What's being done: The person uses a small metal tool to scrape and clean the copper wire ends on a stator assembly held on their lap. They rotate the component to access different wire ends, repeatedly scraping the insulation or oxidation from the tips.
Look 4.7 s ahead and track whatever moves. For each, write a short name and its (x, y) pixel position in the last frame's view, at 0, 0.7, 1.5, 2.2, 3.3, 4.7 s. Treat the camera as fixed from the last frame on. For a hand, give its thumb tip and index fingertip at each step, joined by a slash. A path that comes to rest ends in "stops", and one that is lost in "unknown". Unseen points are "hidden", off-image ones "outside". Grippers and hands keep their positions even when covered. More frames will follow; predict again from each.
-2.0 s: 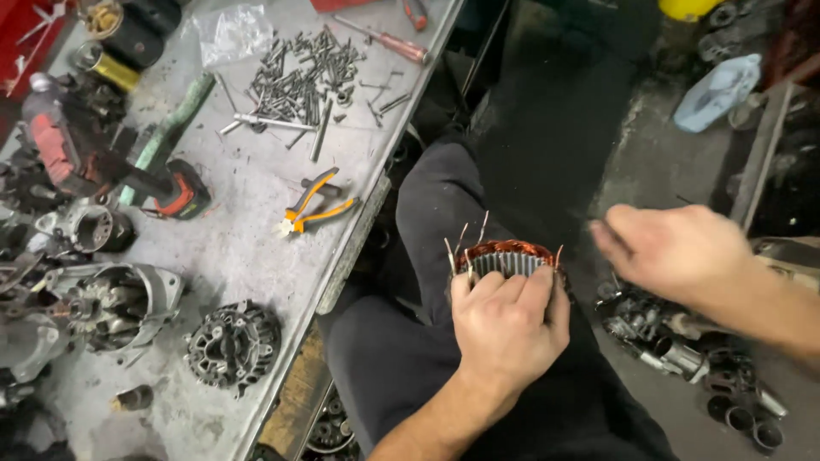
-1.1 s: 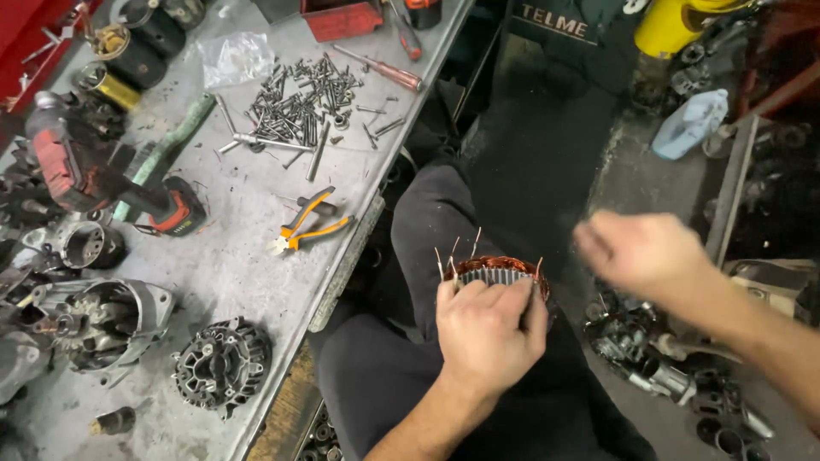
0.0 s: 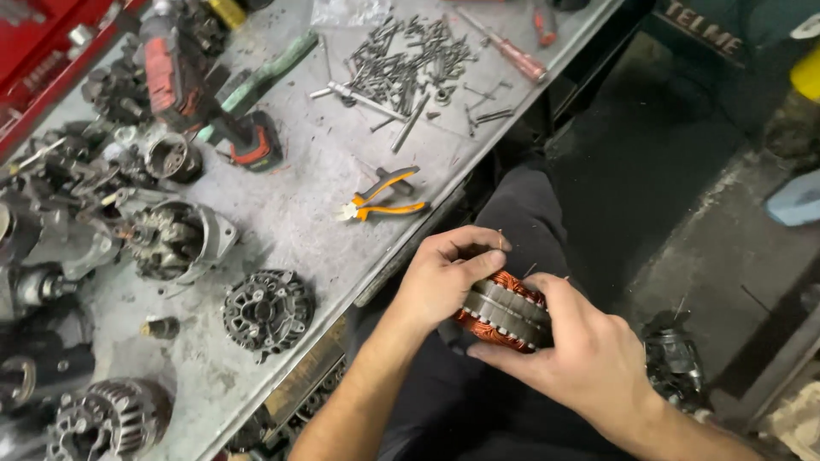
copper-wound stator ring: (505, 311) (516, 313) (540, 319) (524, 323) (530, 320) (544, 331)
small flat metal scraper blade: hidden (558, 245) (564, 274) (601, 291) (629, 260) (617, 270)
left hand: (502, 257)/(507, 246) (507, 266)/(514, 261) (536, 281)/(537, 273) (567, 291)/(558, 286) (580, 302)/(572, 290) (577, 311)/(570, 298)
right hand: (480, 350)/(535, 283) (542, 257)/(576, 253) (569, 275)/(612, 271) (600, 286)/(649, 292) (607, 277)/(653, 289) (595, 288)/(635, 299)

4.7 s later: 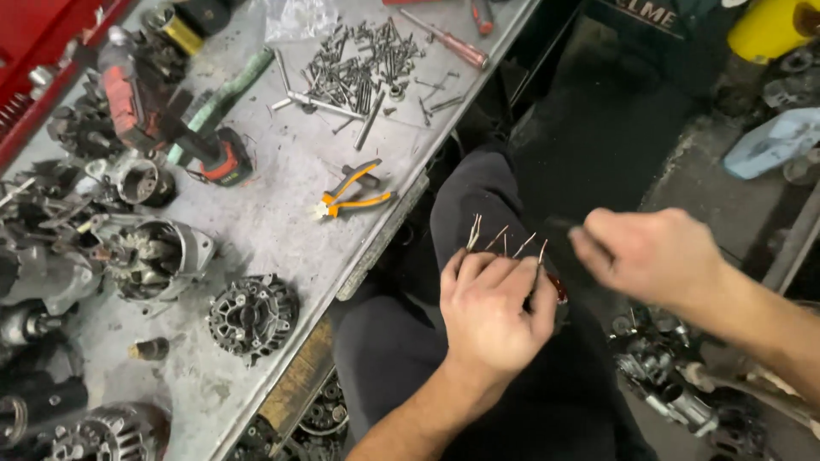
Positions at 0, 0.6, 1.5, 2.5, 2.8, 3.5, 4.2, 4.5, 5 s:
copper-wound stator ring: (519, 301) (515, 303) (529, 319) (539, 310) (533, 305) (524, 305) (513, 301) (519, 292) (533, 317)
small flat metal scraper blade: (584, 234) (584, 272) (605, 208) (565, 258) (611, 242) (612, 234) (632, 228) (607, 233) (566, 241)
left hand: (548, 277)/(540, 265) (552, 278)/(544, 265) (534, 274)/(534, 262) (550, 261)/(547, 259) (570, 274)/(568, 279) (571, 274)/(566, 268) (574, 277)/(560, 297) (580, 275)/(567, 299) (539, 274)/(538, 266)
right hand: (566, 255)/(606, 259) (567, 276)/(612, 282) (598, 208)/(636, 222) (578, 245)/(610, 252) (601, 256)/(644, 264) (594, 253)/(639, 262) (611, 250)/(654, 263) (647, 217)/(691, 246) (592, 219)/(632, 238)

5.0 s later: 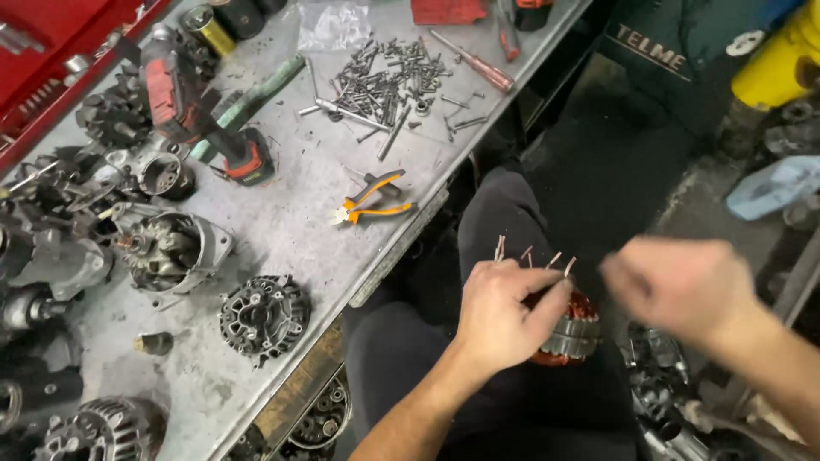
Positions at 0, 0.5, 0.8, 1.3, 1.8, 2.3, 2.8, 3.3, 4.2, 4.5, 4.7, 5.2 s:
copper-wound stator ring: (559, 325) (528, 319) (525, 309) (533, 310) (531, 309) (541, 304) (544, 300) (563, 300) (551, 304) (543, 309) (532, 307) (525, 307)
small flat metal scraper blade: (589, 257) (551, 261) (537, 250) (546, 239) (568, 203) (549, 221) (575, 207) (585, 219) (605, 240) (581, 248) (575, 215) (573, 226)
left hand: (567, 283)/(565, 276) (521, 268)/(524, 263) (511, 263)/(519, 258) (515, 272)/(519, 265) (510, 279)/(523, 258) (525, 262)/(534, 248) (536, 263)/(542, 259) (555, 265)/(553, 271) (568, 284)/(565, 280) (538, 277)/(537, 276) (520, 267)/(526, 265) (514, 269)/(517, 266)
right hand: (615, 237)/(654, 258) (561, 253)/(594, 255) (531, 256)/(569, 256) (538, 254)/(576, 253) (566, 217)/(564, 199) (555, 235)/(550, 221) (567, 230)/(609, 239) (584, 222)/(625, 224) (584, 263)/(625, 264) (570, 250)/(609, 257) (559, 239)/(596, 240) (554, 232)/(591, 237)

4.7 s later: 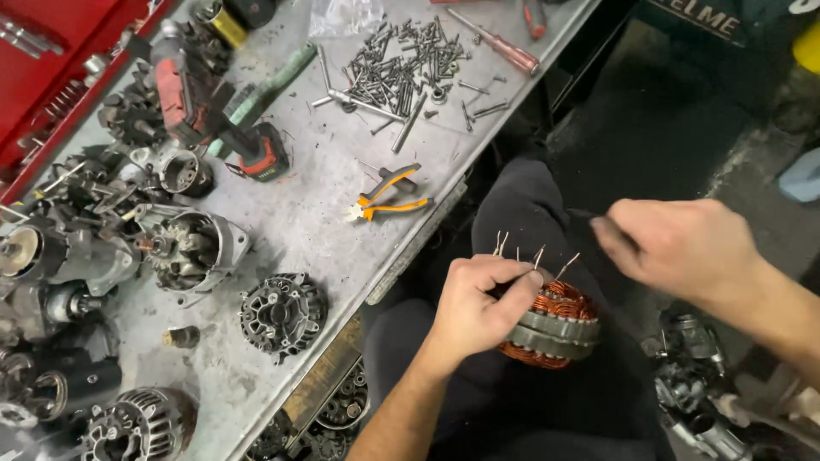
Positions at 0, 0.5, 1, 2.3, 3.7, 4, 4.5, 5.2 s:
copper-wound stator ring: (547, 323) (539, 322) (531, 316) (541, 325) (546, 323) (547, 334) (552, 340) (545, 318)
small flat metal scraper blade: (600, 219) (596, 233) (553, 247) (549, 253) hidden (675, 324) (712, 343) (609, 306)
left hand: (534, 279)/(541, 277) (529, 280)/(531, 277) (508, 284)/(517, 281) (517, 281)/(527, 276) (613, 336)/(588, 345) (630, 357)/(603, 365) (638, 371)/(613, 367) (542, 274)/(547, 273)
right hand: (581, 245)/(622, 247) (575, 238)/(617, 246) (551, 244)/(594, 245) (545, 272)/(588, 265) (632, 321)/(690, 337) (645, 334)/(703, 353) (676, 327)/(731, 358) (574, 365)/(602, 301)

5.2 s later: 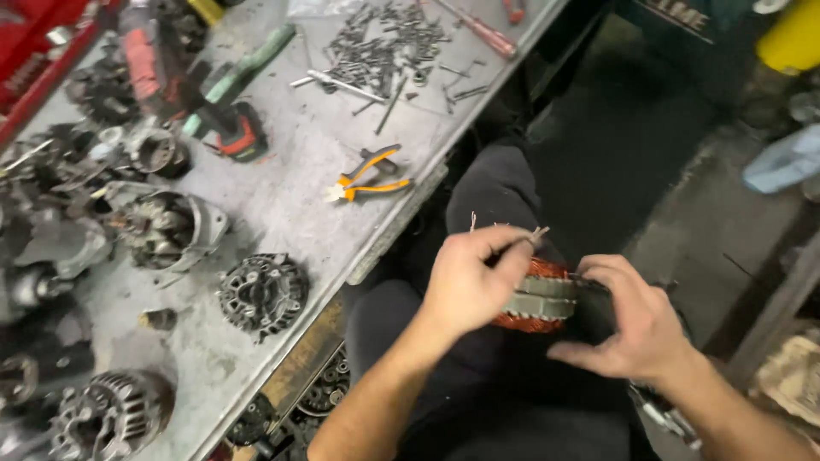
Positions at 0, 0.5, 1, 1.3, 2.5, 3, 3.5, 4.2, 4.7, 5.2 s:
copper-wound stator ring: (530, 293) (499, 294) (480, 282) (463, 292) (464, 286) (465, 290) (459, 285) (463, 282) (476, 295) (477, 295)
small flat metal scraper blade: (592, 280) (566, 289) (530, 245) (508, 218) (531, 209) (516, 211) (480, 204) (479, 214) (506, 190) (516, 215)
left hand: (528, 250)/(532, 249) (481, 236)/(489, 219) (453, 238)/(458, 223) (457, 261)/(469, 246) (441, 241)/(442, 235) (448, 248)/(447, 243) (449, 248)/(448, 237) (458, 246)/(459, 231) (474, 257)/(475, 247) (482, 265)/(480, 248)
right hand: (558, 339)/(585, 276) (517, 336)/(551, 263) (493, 346)/(502, 273) (504, 259)/(498, 218) (533, 260)/(515, 232) (519, 266)/(500, 228) (486, 276)/(467, 221) (478, 231)/(502, 222) (505, 218)/(538, 213) (513, 232)/(553, 228)

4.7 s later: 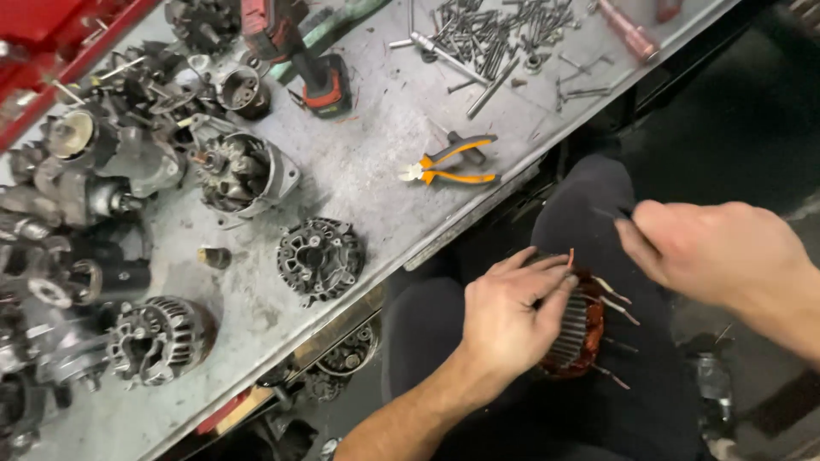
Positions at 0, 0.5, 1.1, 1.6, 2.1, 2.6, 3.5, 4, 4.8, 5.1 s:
copper-wound stator ring: (561, 323) (565, 325) (565, 314) (588, 326) (577, 323) (590, 324) (578, 326) (585, 326) (596, 326) (585, 324)
small flat metal scraper blade: (620, 215) (623, 246) (627, 283) (623, 281) (670, 280) (680, 286) (654, 271) (644, 281) (662, 284) (657, 274)
left hand: (569, 282)/(572, 270) (579, 294)/(581, 275) (597, 299)/(599, 274) (599, 298)/(602, 279) (613, 313)/(609, 288) (625, 321)/(621, 295) (622, 319)/(617, 296) (625, 317)/(621, 299) (631, 330)/(628, 304) (620, 320)/(623, 297)
right hand: (608, 245)/(652, 250) (613, 262)/(664, 271) (616, 297)/(664, 298) (624, 295)/(667, 305) (635, 298)/(683, 309) (663, 286)/(710, 308) (637, 295)/(679, 309) (644, 284)/(678, 308) (647, 302)/(672, 309) (651, 289)/(681, 311)

